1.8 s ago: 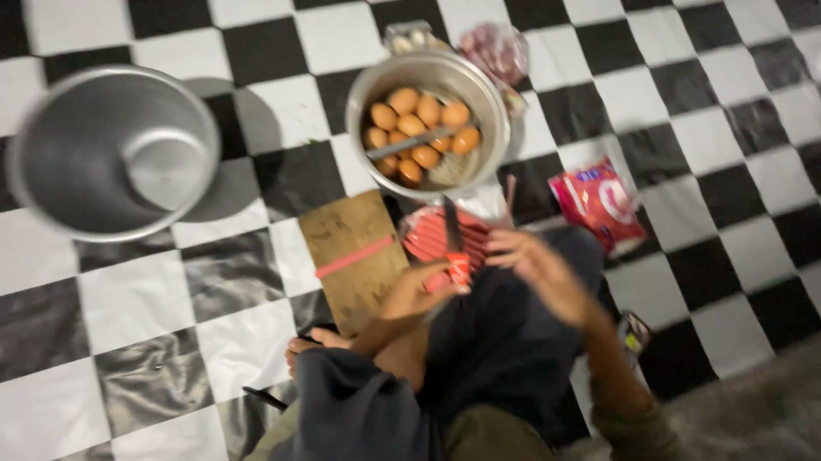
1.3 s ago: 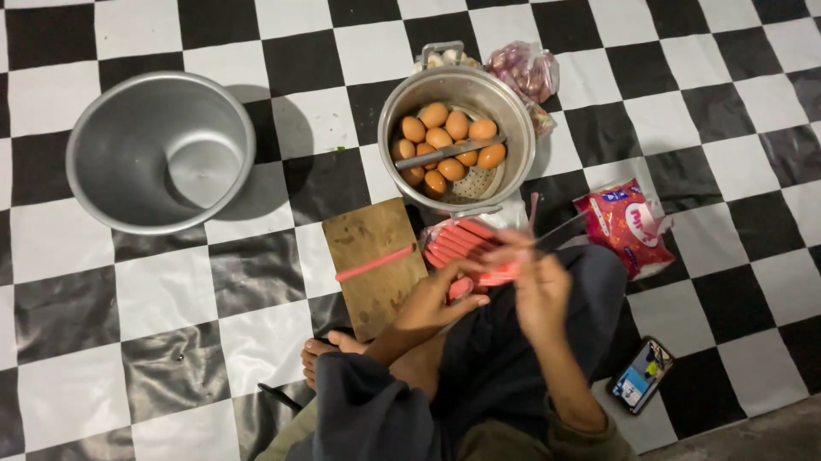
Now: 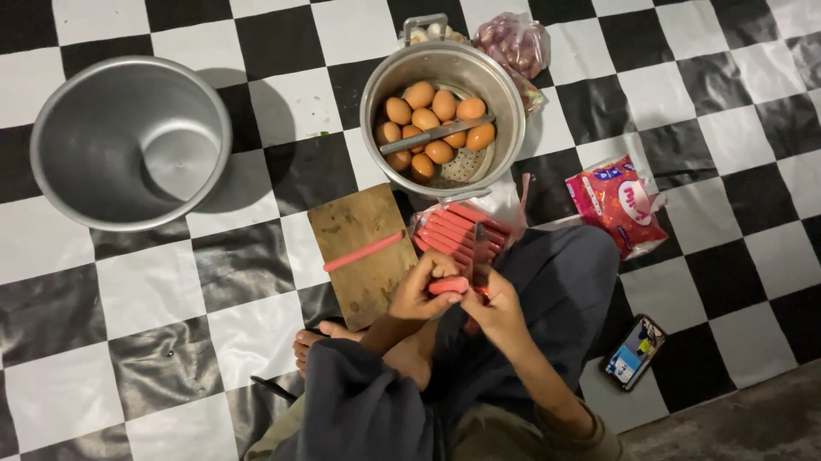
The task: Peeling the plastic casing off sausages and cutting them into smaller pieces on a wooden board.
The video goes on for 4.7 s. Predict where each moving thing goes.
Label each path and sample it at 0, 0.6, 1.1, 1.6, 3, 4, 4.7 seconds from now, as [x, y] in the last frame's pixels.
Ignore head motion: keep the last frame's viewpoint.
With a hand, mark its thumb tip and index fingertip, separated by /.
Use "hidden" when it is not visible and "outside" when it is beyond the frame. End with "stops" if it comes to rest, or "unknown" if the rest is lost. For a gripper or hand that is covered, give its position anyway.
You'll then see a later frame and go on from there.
knife with red handle: [478, 277] [489, 286] [503, 289] [547, 276] [514, 233] [497, 228] [504, 229]
pink sausage: [449, 286] [432, 262] [404, 264] [370, 264] [351, 241] stops
translucent pink sausage casing: hidden [460, 285] [459, 287] [464, 274] [541, 201] stops
left hand: [461, 294]/[457, 274] [405, 238]/[429, 247] [338, 234]/[360, 233] [320, 257]/[337, 251] [384, 249]/[370, 232] [395, 268]/[395, 266] [411, 267]/[416, 268]
right hand: [460, 292]/[458, 285] [468, 284]/[470, 296] [483, 292]/[485, 301] [531, 275]/[538, 283] [496, 224]/[494, 218] [477, 230]/[484, 221] [487, 232]/[489, 221]

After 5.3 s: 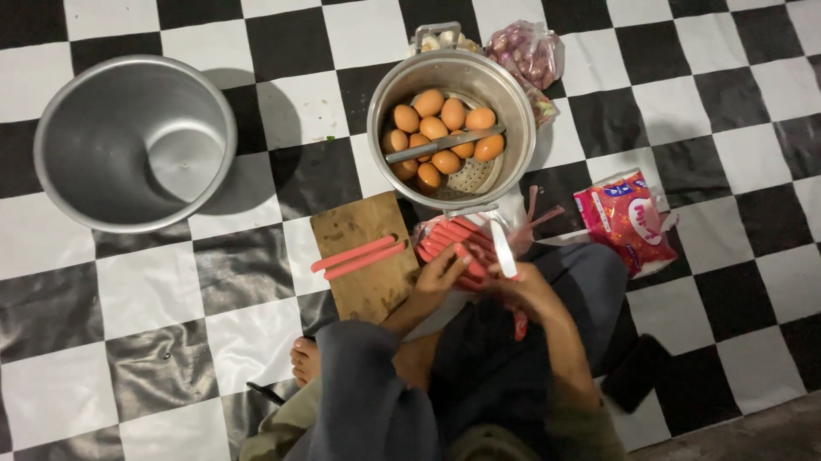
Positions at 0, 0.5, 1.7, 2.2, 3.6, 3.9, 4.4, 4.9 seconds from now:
knife with red handle: [511, 277] [532, 285] [521, 324] [543, 280] [517, 299] [516, 303] [519, 316] [567, 293]
pink sausage: [470, 262] [459, 273] [415, 286] [433, 300] [470, 298] [475, 297] [466, 284] [507, 299]
translucent pink sausage casing: hidden hidden hidden hidden hidden hidden [438, 267] [456, 280]
left hand: [472, 258]/[471, 250] [465, 284]/[474, 264] [467, 288]/[459, 271] [490, 312]/[479, 291] [482, 298]/[481, 296] [477, 289]/[478, 294] [423, 259]/[425, 267] [502, 325]/[499, 267]
right hand: [489, 283]/[490, 274] [522, 307]/[520, 255] [507, 326]/[495, 292] [532, 292]/[531, 253] [484, 303]/[483, 300] [481, 303]/[480, 297] [493, 301]/[490, 297] [559, 296]/[555, 300]

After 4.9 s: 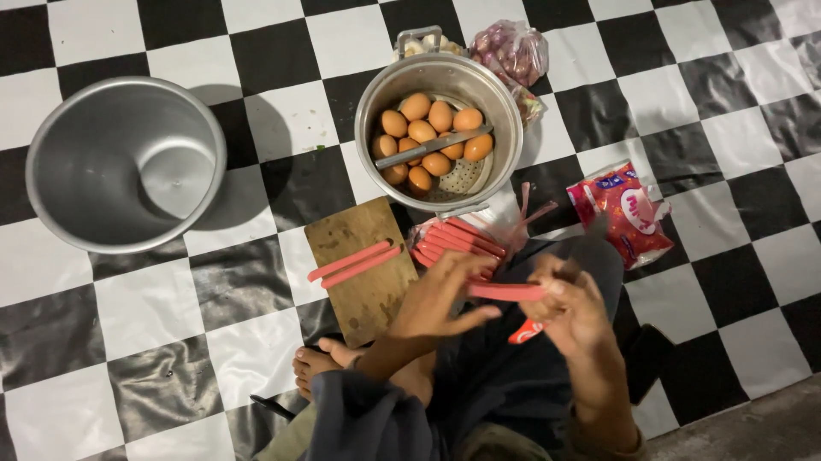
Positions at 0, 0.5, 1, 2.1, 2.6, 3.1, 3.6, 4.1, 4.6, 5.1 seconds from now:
knife with red handle: [559, 282] [531, 289] [510, 295] [617, 274] [491, 290] [501, 290] [528, 263] [529, 263] [502, 256] [480, 244]
pink sausage: [502, 292] [486, 292] [475, 299] [383, 250] [412, 252] [393, 255] [322, 270] [334, 236] [352, 243] [378, 245]
translucent pink sausage casing: [450, 276] [469, 289] [490, 302] [543, 257] [477, 271] [468, 285] [503, 253] [504, 241] [510, 233] [510, 233]
left hand: [497, 317]/[492, 261] [478, 299]/[479, 279] [477, 302]/[480, 286] [343, 241]/[369, 241] [364, 241]/[391, 236] [346, 244]/[370, 240] [287, 266]/[305, 262] [349, 242]/[341, 230] [349, 249]/[342, 229] [328, 279]/[332, 268]
right hand: [552, 285]/[549, 290] [514, 293]/[507, 288] [484, 303]/[487, 304] [615, 270]/[622, 293] [472, 287]/[465, 270] [485, 279]/[483, 281] [516, 258]/[527, 257] [516, 262]/[524, 258] [491, 264]/[488, 253] [465, 247]/[475, 226]

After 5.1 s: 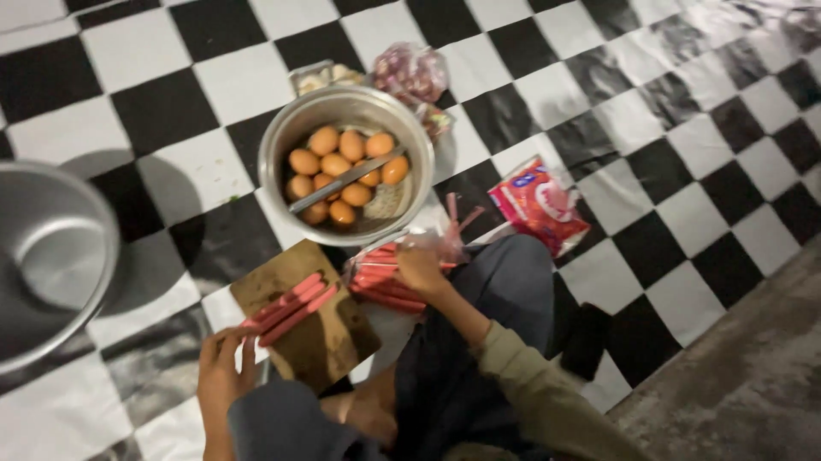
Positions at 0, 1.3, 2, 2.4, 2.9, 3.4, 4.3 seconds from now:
knife with red handle: [410, 265] [420, 298] [412, 321] [427, 327] [422, 322] [414, 319] [420, 329]
left hand: [252, 343]/[254, 330] [338, 273]/[351, 272] [375, 310]/[381, 298] [376, 318]/[385, 294] [379, 316]/[377, 293] [376, 317]/[374, 297] [379, 318]/[382, 298]
right hand: [397, 272]/[402, 249] [418, 301]/[394, 287] [409, 333]/[387, 296] [416, 336]/[392, 298] [409, 331]/[396, 296] [399, 326]/[391, 293] [409, 334]/[397, 298]

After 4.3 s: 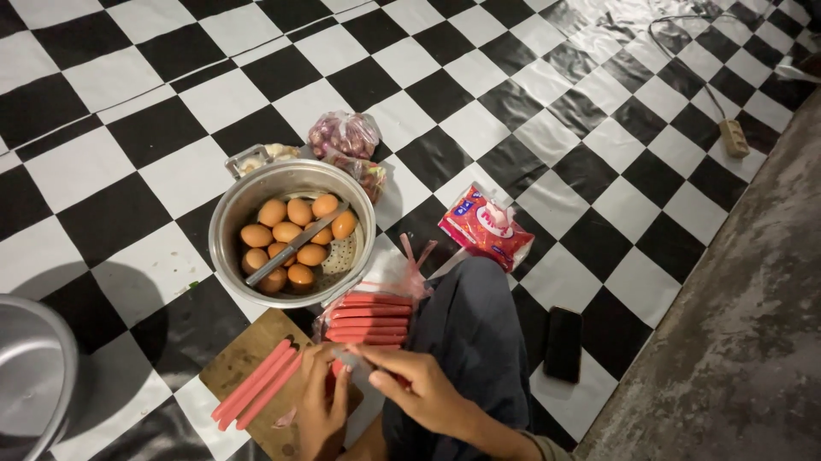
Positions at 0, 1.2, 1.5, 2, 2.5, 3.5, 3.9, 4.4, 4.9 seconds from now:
knife with red handle: [385, 373] [422, 353] [425, 358] [428, 357] [426, 365] [416, 367] [406, 343] [427, 360] [422, 363]
pink sausage: [336, 368] [347, 359] [342, 362] [338, 365] [334, 368] [323, 376] [344, 383] stops
left hand: [349, 371]/[348, 350] [354, 362]/[361, 345] [360, 363]/[363, 344] [359, 365]/[359, 346] [357, 363]/[353, 346] [361, 369]/[349, 359] [396, 389]/[394, 372] [381, 380]/[375, 369] [373, 375]/[374, 371]
right hand: [374, 380]/[357, 347] [410, 366]/[389, 340] [412, 375]/[387, 348] [413, 371]/[386, 348] [411, 379]/[384, 352] [406, 381]/[383, 355] [399, 352]/[382, 323] [396, 383]/[389, 364] [398, 373]/[398, 373]

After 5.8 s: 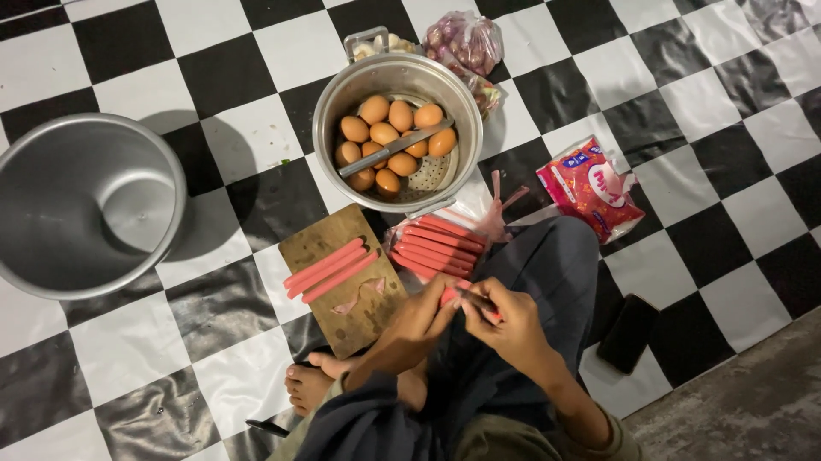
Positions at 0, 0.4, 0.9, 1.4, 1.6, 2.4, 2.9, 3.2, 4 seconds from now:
knife with red handle: [485, 307] [496, 291] [491, 295] [474, 310] [494, 296] [499, 301] [504, 298] [498, 293] [476, 285]
pink sausage: [446, 297] [438, 292] [443, 297] [437, 307] [440, 304] [456, 320] [452, 313] [456, 309] [450, 297]
left hand: [459, 305]/[461, 292] [461, 294]/[454, 279] [446, 307]/[440, 286] [443, 318]/[433, 294] [441, 315]/[433, 290] [459, 332]/[455, 312] [453, 322]/[448, 302] [463, 320]/[450, 301] [462, 307]/[446, 283]
right hand: [465, 301]/[470, 299] [474, 290]/[466, 283] [469, 299]/[465, 304] [454, 310]/[448, 289] [470, 301]/[458, 290] [476, 314]/[479, 314] [480, 309]/[488, 309] [477, 298]/[477, 302] [452, 295]/[451, 287]

